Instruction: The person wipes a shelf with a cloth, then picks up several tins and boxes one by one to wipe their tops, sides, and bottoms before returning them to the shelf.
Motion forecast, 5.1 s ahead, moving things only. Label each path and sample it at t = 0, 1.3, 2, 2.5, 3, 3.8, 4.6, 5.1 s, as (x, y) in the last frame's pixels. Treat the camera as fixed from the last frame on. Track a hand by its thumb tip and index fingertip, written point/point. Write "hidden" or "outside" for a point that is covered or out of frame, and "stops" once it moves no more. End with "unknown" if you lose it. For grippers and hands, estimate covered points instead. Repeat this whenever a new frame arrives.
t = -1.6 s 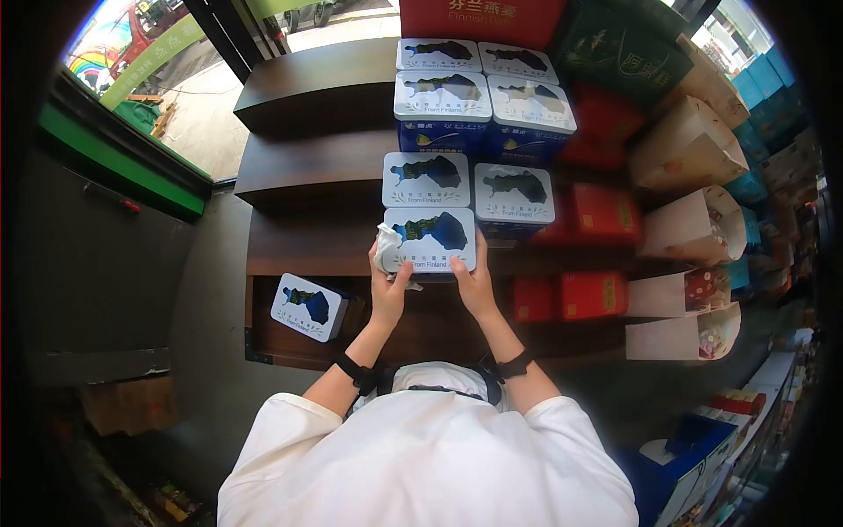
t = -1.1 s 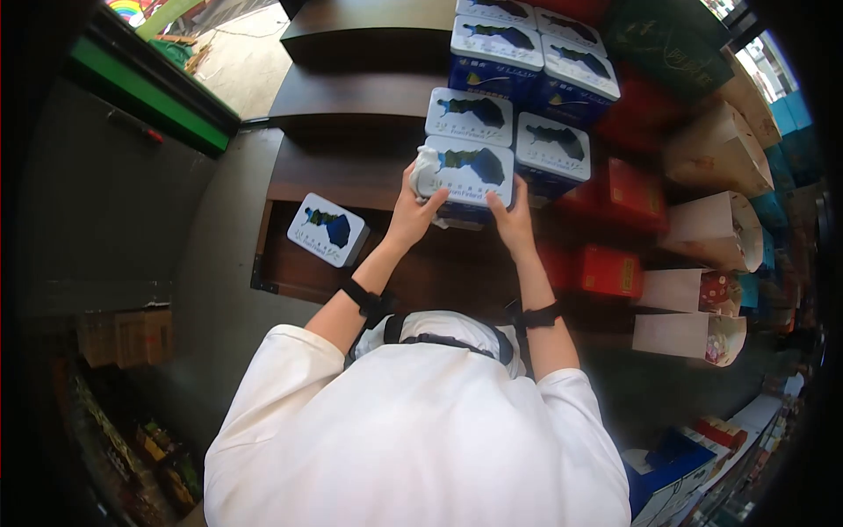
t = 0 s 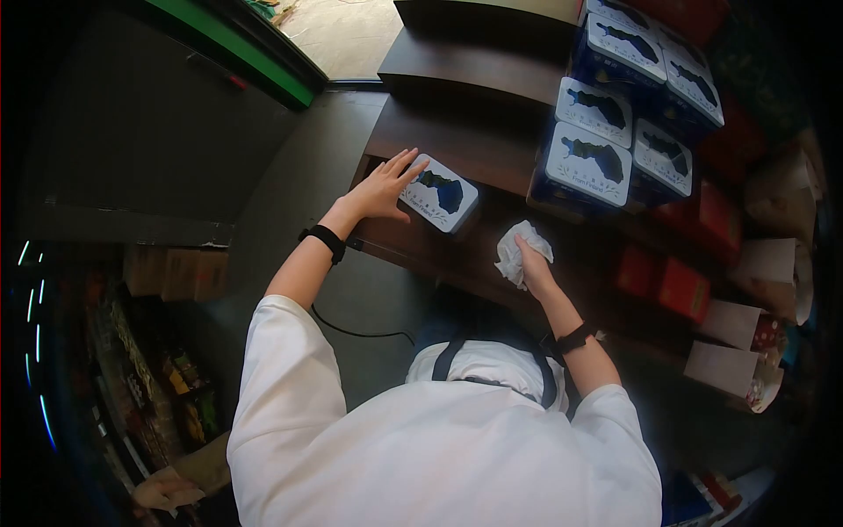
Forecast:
blue oatmeal tin with white lid: (439, 195) (440, 258) (440, 266) (435, 256) (443, 249) (449, 248) (452, 255) (458, 259)
white wiping cloth: (522, 253) (507, 244) (467, 231) (439, 236) (469, 226) (494, 215) (481, 226) (496, 273)
left hand: (407, 219)/(429, 160) (422, 285)/(437, 232) (430, 308)/(378, 242) (435, 287)/(396, 234) (436, 283)/(398, 227) (440, 284)/(403, 226) (439, 226)/(424, 222) (458, 227)/(457, 207)
right hand: (516, 235)/(510, 234) (504, 235)/(498, 233) (469, 236)/(464, 237) (421, 263)/(424, 232) (471, 241)/(467, 218) (487, 222)/(481, 214) (480, 241)/(486, 217) (501, 256)/(492, 251)

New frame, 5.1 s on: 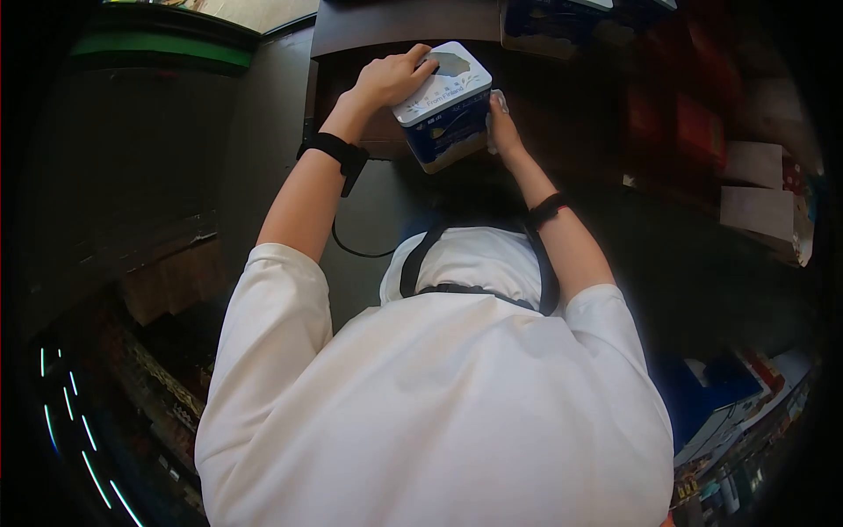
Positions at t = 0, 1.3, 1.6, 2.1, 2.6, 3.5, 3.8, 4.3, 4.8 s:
blue oatmeal tin with white lid: (445, 108) (450, 113) (458, 114) (452, 111) (452, 109) (458, 92) (464, 86) (449, 104) (431, 109)
white wiping cloth: (495, 119) (481, 143) (416, 126) (429, 158) (431, 162) (475, 122) (471, 123) (455, 68) (445, 111)
left hand: (434, 64)/(427, 51) (442, 64)/(425, 64) (440, 66)/(421, 68) (443, 65)/(428, 63) (445, 64)/(428, 61) (438, 61)/(446, 38) (462, 120)/(447, 45) (454, 139)/(447, 70) (454, 139)/(462, 109)
right hand: (495, 92)/(482, 100) (479, 145)/(487, 147) (425, 119)/(424, 120) (436, 156)/(435, 158) (444, 160)/(447, 160) (475, 110)/(473, 113) (473, 115)/(474, 117) (463, 74)/(458, 70) (448, 104)/(449, 110)

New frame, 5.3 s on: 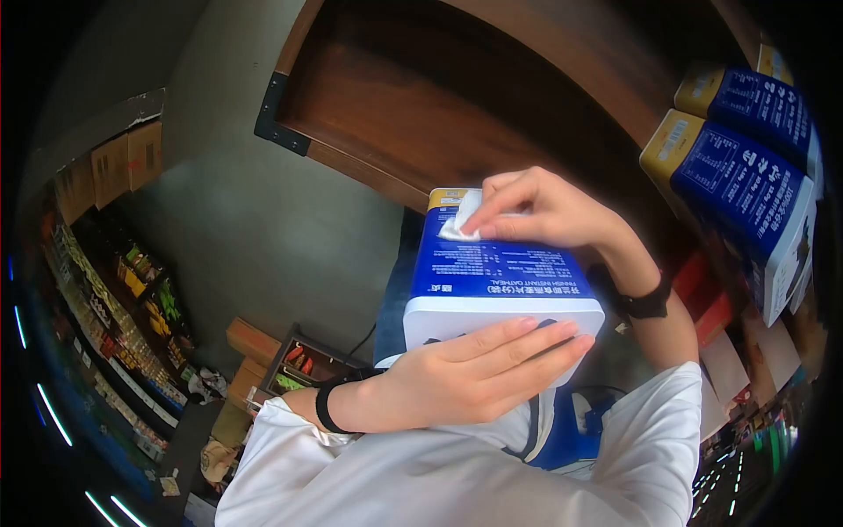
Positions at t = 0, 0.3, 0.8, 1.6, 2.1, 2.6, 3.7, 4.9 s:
blue oatmeal tin with white lid: (498, 277) (489, 268) (493, 273) (522, 325) (551, 373) (579, 376) (571, 265) (567, 254)
white wiping cloth: (462, 219) (455, 184) (431, 196) (538, 262) (718, 370) (623, 345) (577, 294) hidden
left hand: (537, 365)/(571, 345) (532, 368)/(566, 343) (539, 366)/(572, 337) (529, 367)/(599, 345) (549, 382)/(646, 365) (552, 381)/(650, 359) (614, 291)/(663, 195) (610, 301)/(660, 189)
right hand: (486, 236)/(467, 233) (461, 178)/(459, 182) (447, 205)/(432, 203) (568, 291)/(539, 280) (766, 358)/(758, 316) (654, 331)/(654, 304) (554, 308)/(552, 286) (406, 247)/(435, 189)

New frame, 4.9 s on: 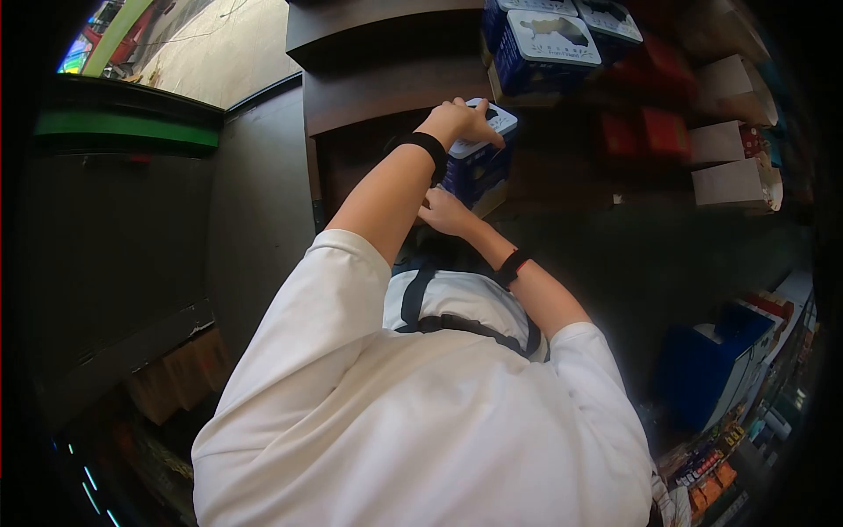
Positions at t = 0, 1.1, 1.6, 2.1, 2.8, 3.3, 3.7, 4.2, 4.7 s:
blue oatmeal tin with white lid: (477, 158) (411, 176) (409, 193) (408, 191) (418, 185) (434, 179) (436, 187) stops
white wiping cloth: hidden (548, 234) (480, 175) (468, 174) (485, 183) (498, 189) (485, 158) (479, 168) (494, 187)
left hand: (503, 149)/(485, 104) (376, 164)/(353, 139) (388, 232)/(338, 180) (373, 227)/(348, 193) (426, 207)/(401, 150) (438, 207)/(424, 151) (435, 219)/(425, 160) stops
right hand: (416, 209)/(413, 184) (564, 235)/(560, 226) (488, 151)/(476, 157) (451, 163)/(458, 165) (462, 178)/(480, 176) (507, 172)/(498, 173) (478, 171)/(469, 161) (469, 183)/(462, 174) (481, 199)/(471, 186)

